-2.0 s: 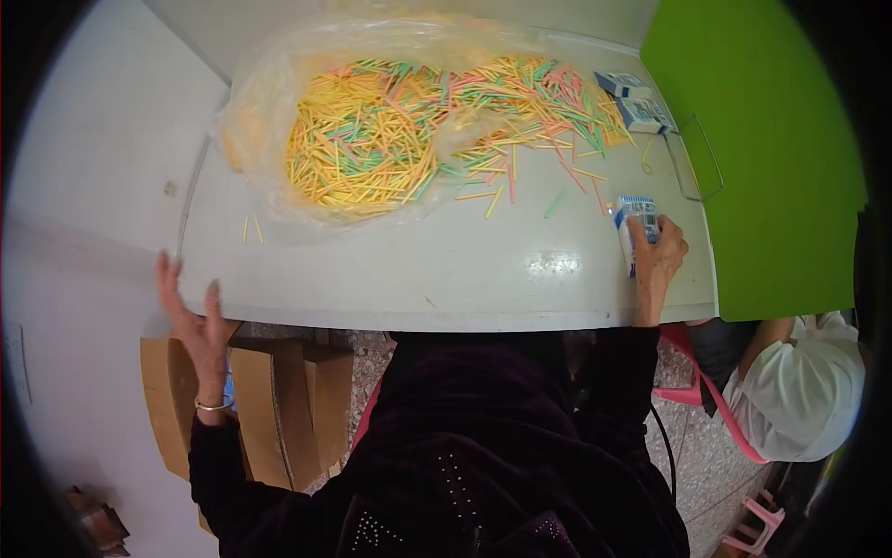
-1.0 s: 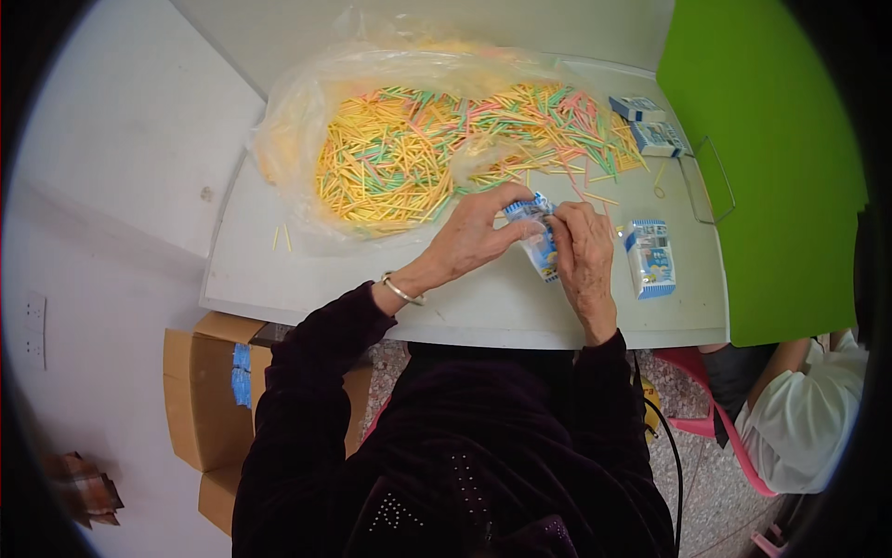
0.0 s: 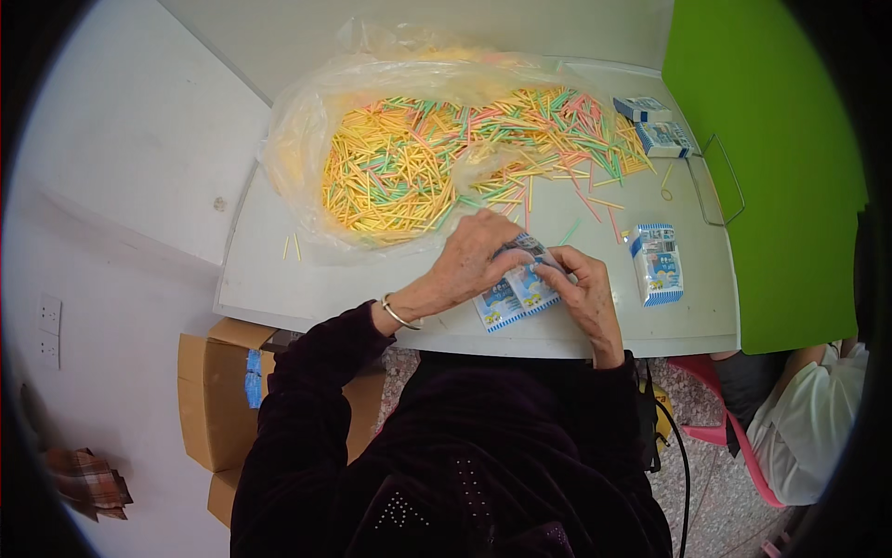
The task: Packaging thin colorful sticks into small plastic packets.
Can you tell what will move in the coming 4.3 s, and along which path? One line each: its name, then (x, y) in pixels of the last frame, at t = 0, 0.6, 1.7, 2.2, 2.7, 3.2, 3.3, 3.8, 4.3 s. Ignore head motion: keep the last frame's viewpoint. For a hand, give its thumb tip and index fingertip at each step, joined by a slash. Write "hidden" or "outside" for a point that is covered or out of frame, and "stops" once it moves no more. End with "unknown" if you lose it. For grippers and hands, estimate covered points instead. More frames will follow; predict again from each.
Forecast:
blue and white plastic packet: (531, 276) (542, 274) (525, 294) (527, 297) (527, 293) (527, 300) (528, 300) (526, 292) (526, 290)
large clear bag of colorful sticks: (418, 153) (418, 153) (418, 153) (418, 153) (428, 133) (428, 128) (434, 128) (462, 120) (442, 121)
left hand: (523, 260)/(525, 243) (534, 250)/(531, 244) (620, 143)/(624, 135) (636, 178)/(632, 164) (525, 130)/(528, 122) (610, 122)/(600, 114) (616, 123)/(607, 117) (580, 172)/(590, 164) (588, 119)/(581, 108)
right hand: (541, 270)/(540, 263) (553, 267)/(552, 269) (533, 280)/(540, 284) stops

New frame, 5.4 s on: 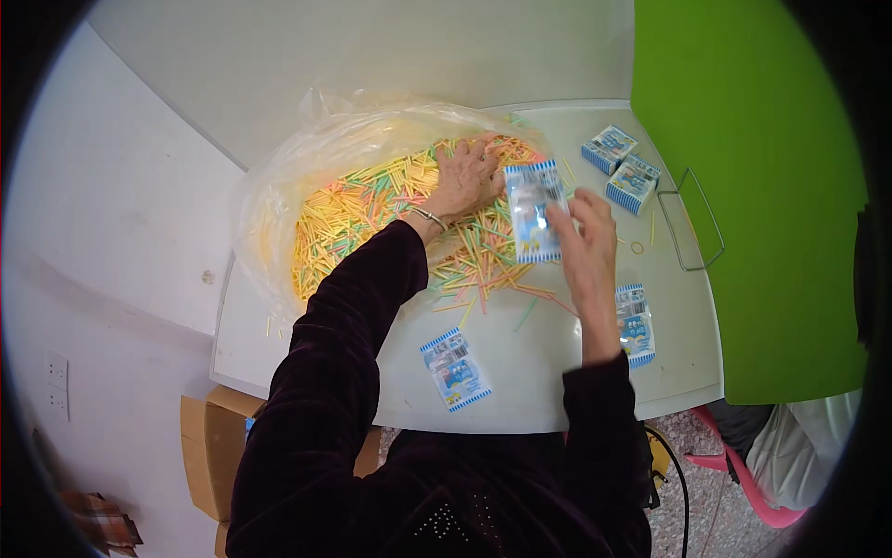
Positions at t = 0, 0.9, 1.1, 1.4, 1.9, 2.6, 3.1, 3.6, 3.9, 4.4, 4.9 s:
blue and white plastic packet: (535, 211) (439, 160) (416, 178) (453, 126) (477, 121) (550, 109) (520, 107) (527, 108) (546, 111) (608, 99) (653, 198)
large clear bag of colorful sticks: (379, 202) (357, 204) (352, 207) (354, 209) (355, 207) (366, 208) (382, 215) stops
left hand: (497, 177)/(492, 161) (443, 189)/(438, 165) (451, 203)/(448, 191) (465, 164)/(459, 135) (496, 174)/(490, 143) (455, 197)/(456, 173) (588, 227)/(586, 214) (559, 229)/(554, 216) (520, 275)/(513, 268) (652, 258)/(666, 245) (568, 253)/(571, 244)
right hand: (553, 211)/(559, 211) (448, 155)/(452, 166) (423, 178)/(433, 188) (460, 126)/(454, 131) (489, 120)/(481, 112) (562, 107)/(558, 98) (531, 100)/(522, 96) (539, 102)/(530, 98) (559, 104)/(550, 102) (619, 100)/(616, 91) (664, 205)/(655, 197)

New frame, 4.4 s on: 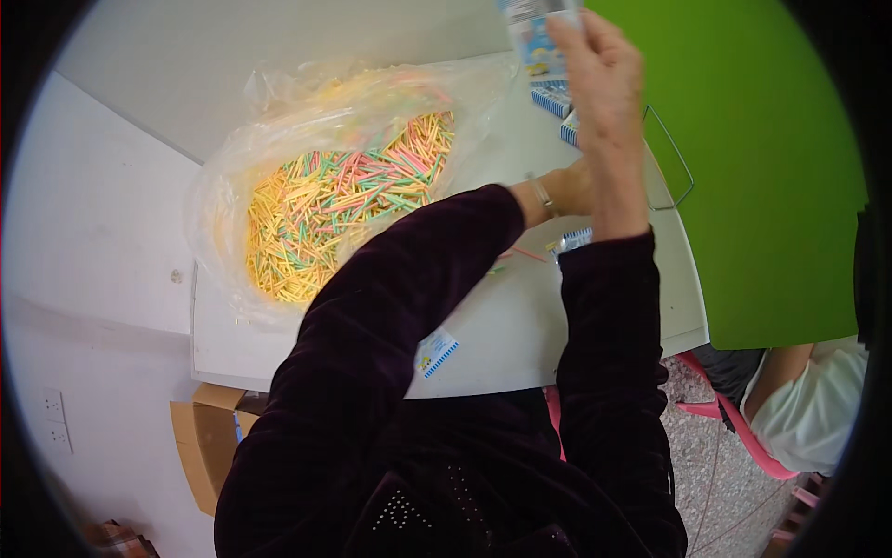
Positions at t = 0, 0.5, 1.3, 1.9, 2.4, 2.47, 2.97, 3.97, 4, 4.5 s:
blue and white plastic packet: (541, 31) (602, 129) (595, 243) (591, 275) (577, 253) (571, 252) (544, 268) (467, 262) (461, 263) (436, 266)
bunch of colorful sticks: hidden hidden hidden hidden hidden hidden hidden (361, 180) (359, 181) (369, 200)
left hand: (618, 199)/(631, 183) (524, 200)/(527, 190) (468, 273)/(466, 261) (546, 231)/(553, 221) (427, 276)/(430, 254) (430, 283)/(433, 258) (437, 232)/(439, 216) (377, 183)/(396, 184) (374, 179)/(395, 182) (379, 194)/(406, 207)
right hand: (552, 29)/(550, 22) (616, 134)/(605, 127) (599, 251)/(595, 253) (601, 278)/(609, 264) (588, 268)/(591, 259) (581, 269)/(579, 262) (556, 275)/(548, 273) (481, 260)/(474, 253) (473, 259)/(466, 252) (447, 259)/(439, 254)

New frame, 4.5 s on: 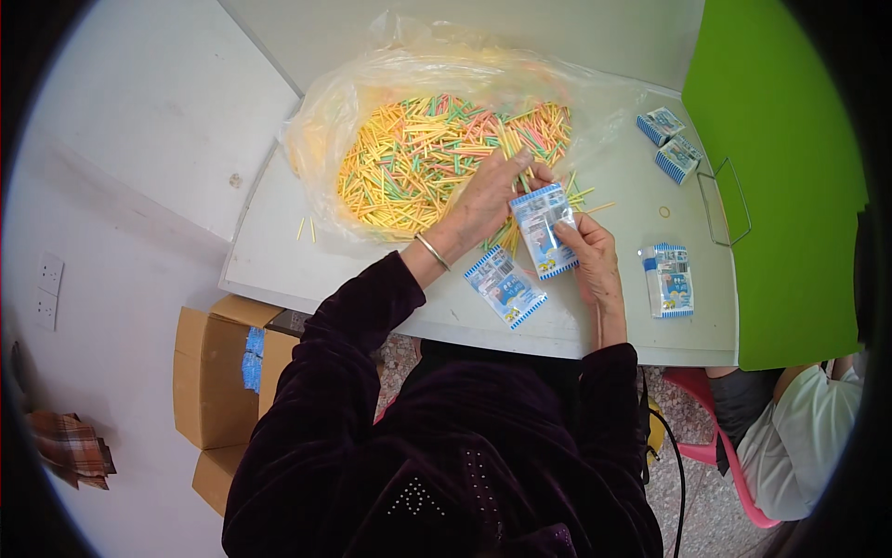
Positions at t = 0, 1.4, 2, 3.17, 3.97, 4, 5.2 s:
blue and white plastic packet: (546, 230) (544, 254) (537, 263) (540, 263) (544, 265) (544, 265) (526, 240)
bunch of colorful sticks: (513, 151) (525, 166) (520, 173) (512, 184) (512, 188) (512, 188) (531, 254)
left hand: (526, 149)/(542, 169) (542, 167)/(552, 181) (535, 174)/(558, 192) (532, 185)/(545, 196) (532, 187)/(555, 196) (533, 189)/(556, 199) (504, 200)/(510, 204)
right hand: (560, 226)/(550, 221) (552, 246)/(539, 254) (546, 252)/(534, 264) (546, 257)/(536, 265) (551, 256)/(539, 257) (551, 256)/(539, 257) (553, 222)/(541, 222)

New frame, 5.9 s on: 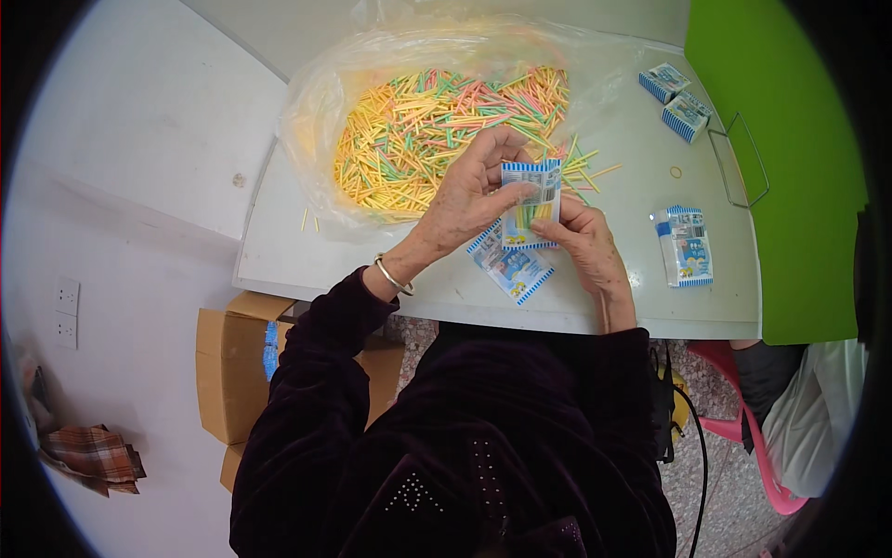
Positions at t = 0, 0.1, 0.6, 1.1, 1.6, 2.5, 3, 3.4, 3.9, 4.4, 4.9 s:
blue and white plastic packet: (531, 204) (533, 206) (527, 223) (515, 252) (496, 262) (422, 266) stops
blue and white plastic packet: (511, 266) (511, 266) (511, 266) (511, 266) (511, 266) (507, 260) (531, 250) (529, 274) (626, 234) (621, 238) (619, 238)
bunch of colorful sticks: (531, 218) (533, 219) (530, 234) (517, 268) (494, 266) hidden hidden (419, 263) stops
left hand: (531, 190)/(524, 141) (533, 196)/(530, 148) (536, 211)/(538, 175) (522, 242)/(528, 217) (497, 244)/(503, 208) (482, 265)/(479, 238) (505, 239)/(505, 216) (511, 252)/(514, 236) (490, 217)/(524, 198) (524, 200)/(555, 182) (526, 214)/(550, 203)
right hand: (538, 223)/(530, 204) (537, 226)/(529, 211) (533, 239)/(522, 236) (535, 270)/(528, 266) (683, 240)/(708, 236) (541, 282)/(546, 269) (543, 255)/(546, 241) (545, 269)/(548, 269) (638, 238)/(629, 248) (634, 240)/(625, 245) (632, 238)/(626, 254)

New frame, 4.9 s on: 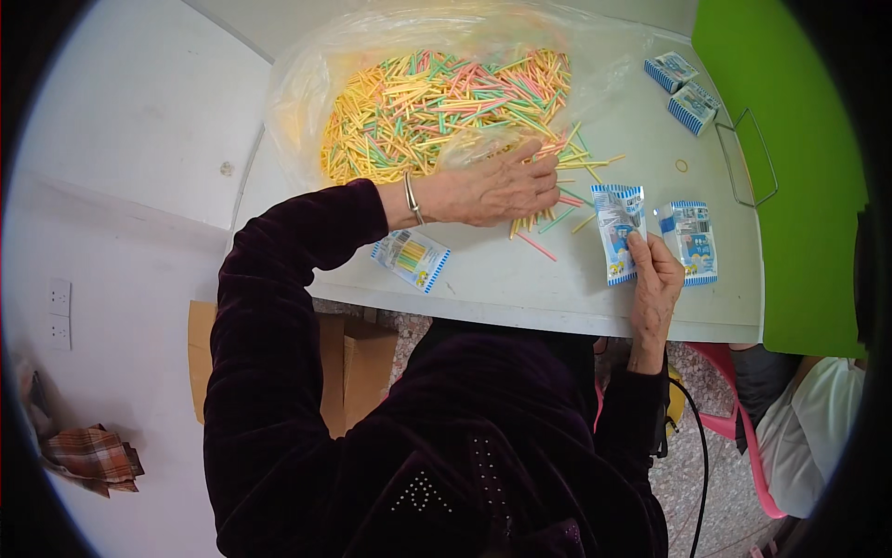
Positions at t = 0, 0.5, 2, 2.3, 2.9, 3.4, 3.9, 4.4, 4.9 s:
blue and white plastic packet: (620, 233) (621, 230) (552, 146) (539, 180) (544, 199) (541, 206) (531, 196) (516, 209) (407, 272)
bunch of colorful sticks: hidden hidden (483, 101) (478, 83) (506, 113) (519, 136) (531, 208) (516, 222) hidden
left hand: (521, 204)/(547, 193) (533, 199)/(543, 188) (493, 90)/(512, 97) (474, 56)/(508, 69) (513, 101)/(533, 107) (535, 142)/(549, 137) (532, 172)/(541, 142) (523, 194)/(526, 163) (491, 226)/(499, 194)
right hand: (634, 234)/(627, 250) (635, 231)/(628, 246) (568, 149)/(563, 140) (556, 179)/(545, 182) (560, 197)/(546, 191) (559, 203)/(546, 201) (552, 200)/(537, 187) (534, 234)/(526, 215) (694, 237)/(711, 237)

